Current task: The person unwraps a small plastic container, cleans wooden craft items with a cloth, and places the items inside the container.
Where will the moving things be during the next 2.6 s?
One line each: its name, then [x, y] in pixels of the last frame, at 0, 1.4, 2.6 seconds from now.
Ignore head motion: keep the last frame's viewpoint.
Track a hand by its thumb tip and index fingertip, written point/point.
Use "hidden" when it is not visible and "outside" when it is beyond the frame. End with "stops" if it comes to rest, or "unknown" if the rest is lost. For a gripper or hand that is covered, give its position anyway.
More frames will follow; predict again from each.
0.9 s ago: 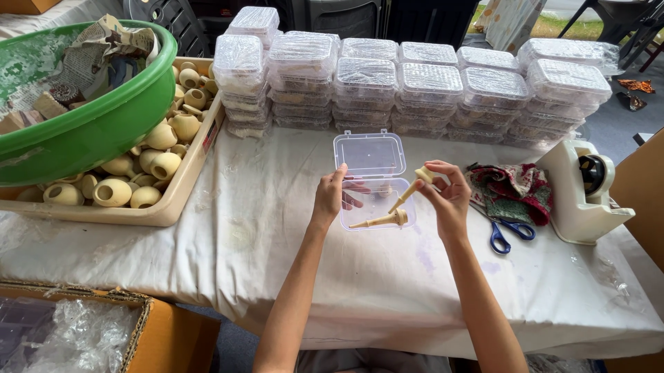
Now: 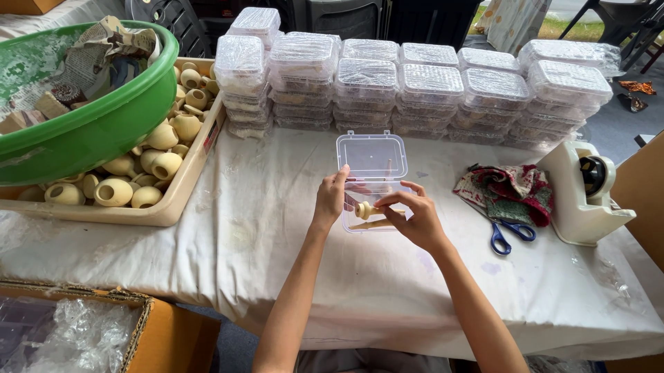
clear plastic container with hinged lid: [373, 186] [361, 174] [378, 190]
tapered wooden peg with knob: [378, 223] [375, 206] [383, 225]
tapered wooden peg with knob: [376, 210] [359, 207] [369, 219]
slender wooden peg with knob: [389, 174] [389, 174] [455, 170]
left hand: [344, 164]/[358, 179] [324, 159]/[346, 169] [350, 170]/[364, 185]
right hand: [383, 210]/[379, 205] [388, 195]/[398, 168] [438, 165]/[445, 162]

